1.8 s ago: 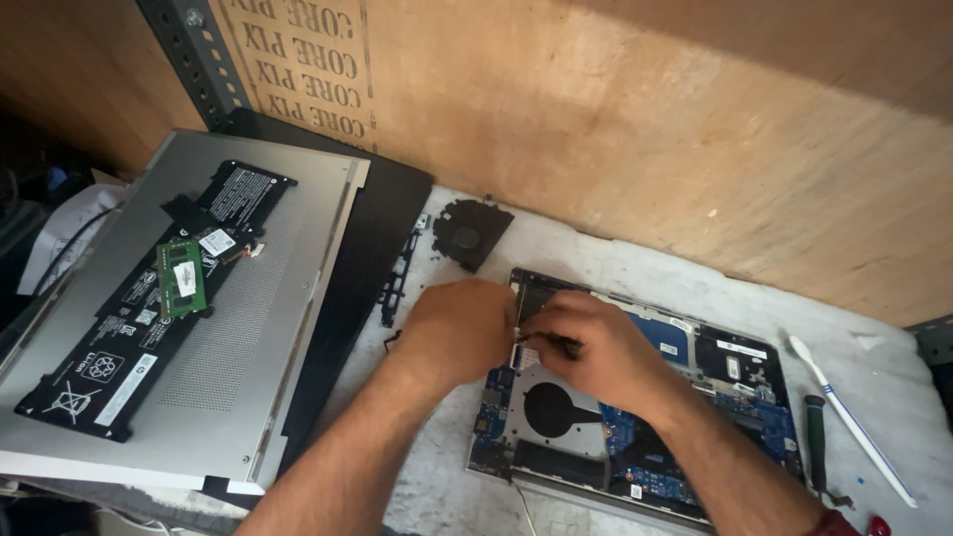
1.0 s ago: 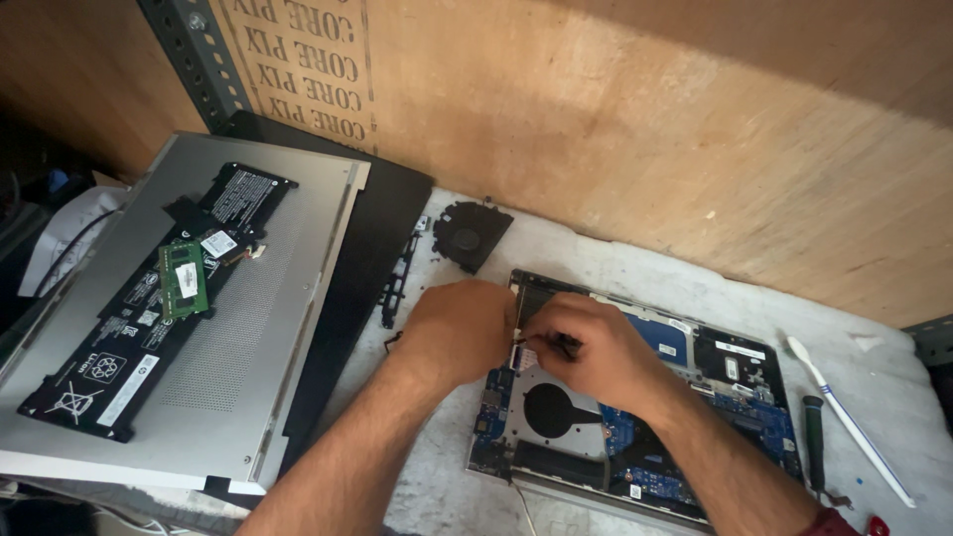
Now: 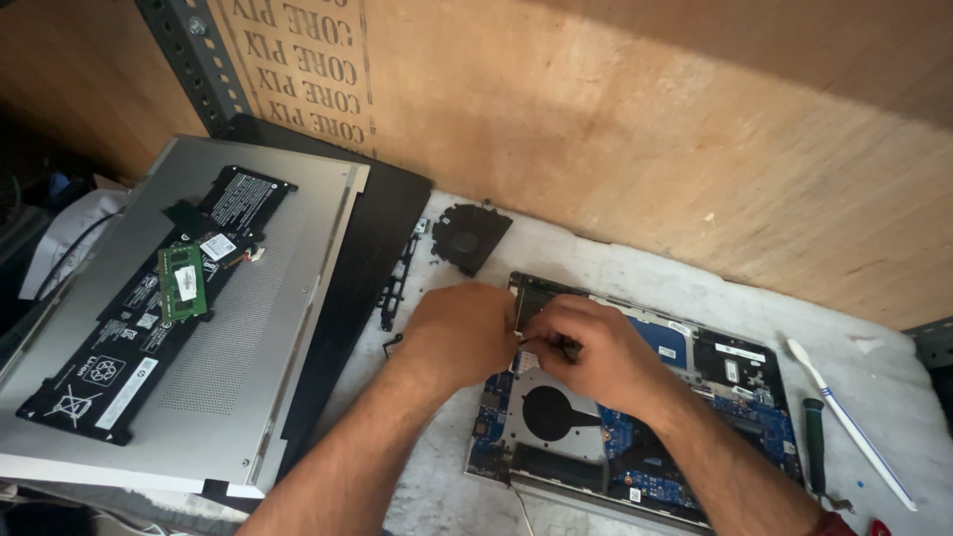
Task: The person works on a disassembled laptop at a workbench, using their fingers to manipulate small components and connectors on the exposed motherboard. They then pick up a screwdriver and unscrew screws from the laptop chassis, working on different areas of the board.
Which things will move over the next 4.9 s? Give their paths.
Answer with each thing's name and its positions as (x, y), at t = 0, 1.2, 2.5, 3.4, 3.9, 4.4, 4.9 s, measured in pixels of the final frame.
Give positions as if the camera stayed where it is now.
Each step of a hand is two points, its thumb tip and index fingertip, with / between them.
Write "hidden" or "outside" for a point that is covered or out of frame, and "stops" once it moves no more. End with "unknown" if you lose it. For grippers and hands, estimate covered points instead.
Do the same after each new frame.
left hand: (509, 338)/(502, 333) (513, 331)/(508, 335) (492, 333)/(496, 320) (495, 340)/(501, 324) (501, 342)/(499, 330) (494, 334)/(496, 326) (490, 332)/(489, 328)

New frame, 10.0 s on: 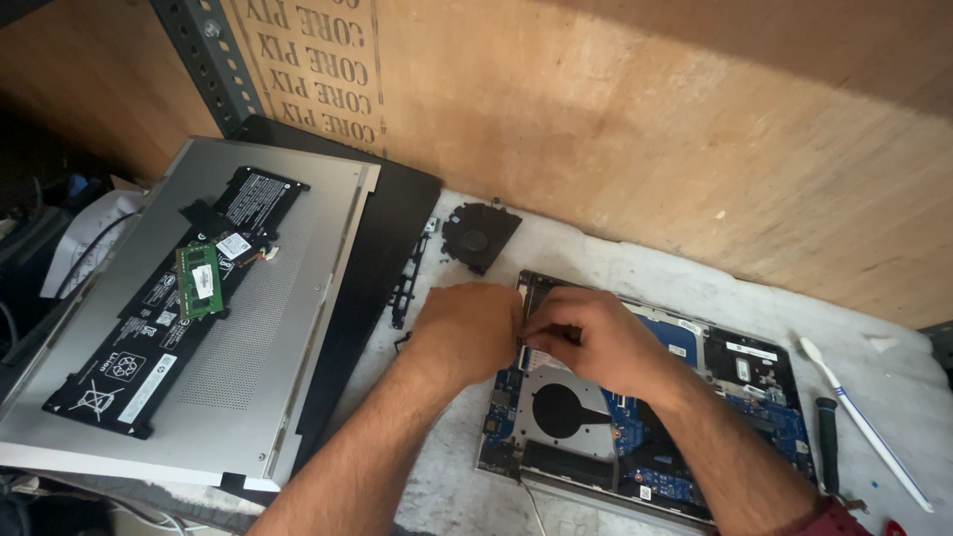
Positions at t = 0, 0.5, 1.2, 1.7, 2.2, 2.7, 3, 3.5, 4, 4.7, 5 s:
left hand: (500, 336)/(506, 336) (505, 343)/(504, 339) (506, 333)/(503, 328) (537, 343)/(516, 311) (512, 324)/(517, 302) (516, 325)/(519, 292) (513, 325)/(517, 295) (556, 316)/(561, 319) (502, 298)/(509, 285) (433, 257)/(441, 252) (424, 264)/(432, 263)
right hand: (532, 346)/(528, 335) (533, 343)/(531, 333) (531, 343)/(530, 334) (539, 341)/(530, 328) (609, 277)/(605, 265) (643, 293)/(645, 293) (665, 324)/(667, 324) (632, 365)/(631, 350) (627, 387)/(622, 359) (636, 377)/(634, 355) (641, 378)/(637, 353)

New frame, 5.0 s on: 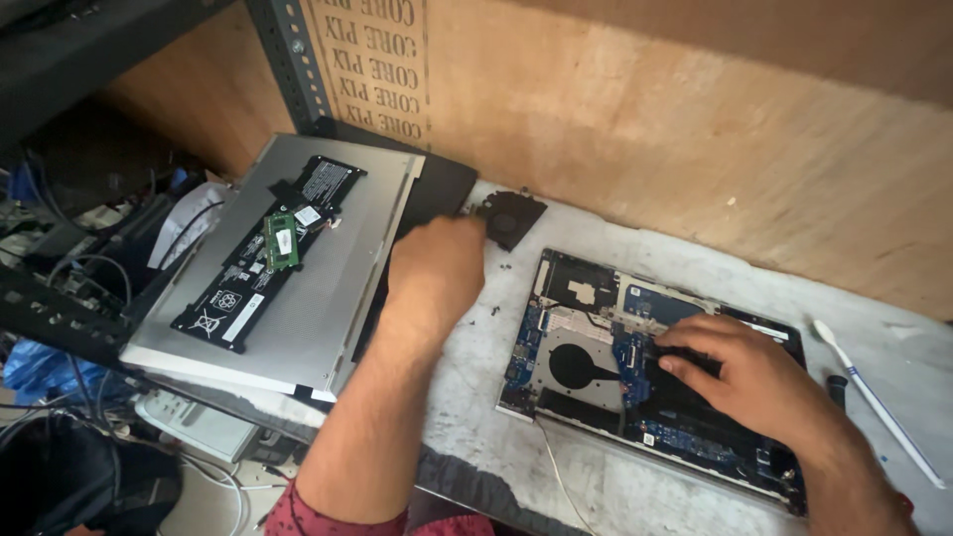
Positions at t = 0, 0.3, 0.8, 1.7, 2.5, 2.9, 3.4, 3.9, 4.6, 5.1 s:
left hand: (462, 255)/(469, 254) (445, 308)/(446, 313) (452, 310)/(453, 309) (500, 395)/(510, 374) (508, 405)/(512, 384) (511, 406)/(511, 381) (510, 398)/(522, 379) (507, 388)/(518, 379) (521, 383)/(526, 377) (527, 373)/(517, 382)
right hand: (664, 368)/(661, 346) (665, 367)/(663, 345) (665, 364)/(662, 343) (666, 373)/(669, 350) (543, 416)/(539, 388) (541, 399)/(542, 383) (542, 404)/(543, 385) (539, 413)/(543, 387) (554, 392)/(552, 380) (546, 403)/(550, 369)

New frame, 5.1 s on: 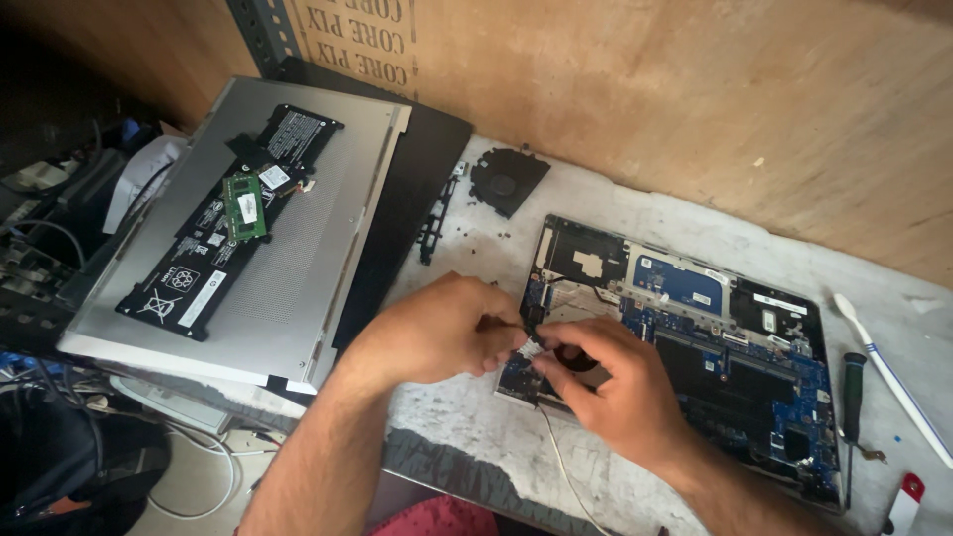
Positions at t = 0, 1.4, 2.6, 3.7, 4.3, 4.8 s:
small metal power jack with cable: (530, 347) (509, 350) (512, 351) (524, 357) (555, 353) (553, 351)
left hand: (520, 341)/(510, 349) (497, 340)/(509, 335) (494, 343)/(502, 337) (518, 347)/(527, 319) (545, 339)/(545, 326) (544, 339)/(556, 326)
right hand: (540, 370)/(544, 335) (556, 352)/(550, 334) (539, 368)/(530, 347) (546, 365)/(541, 342) (575, 362)/(559, 341) (548, 372)/(563, 345)

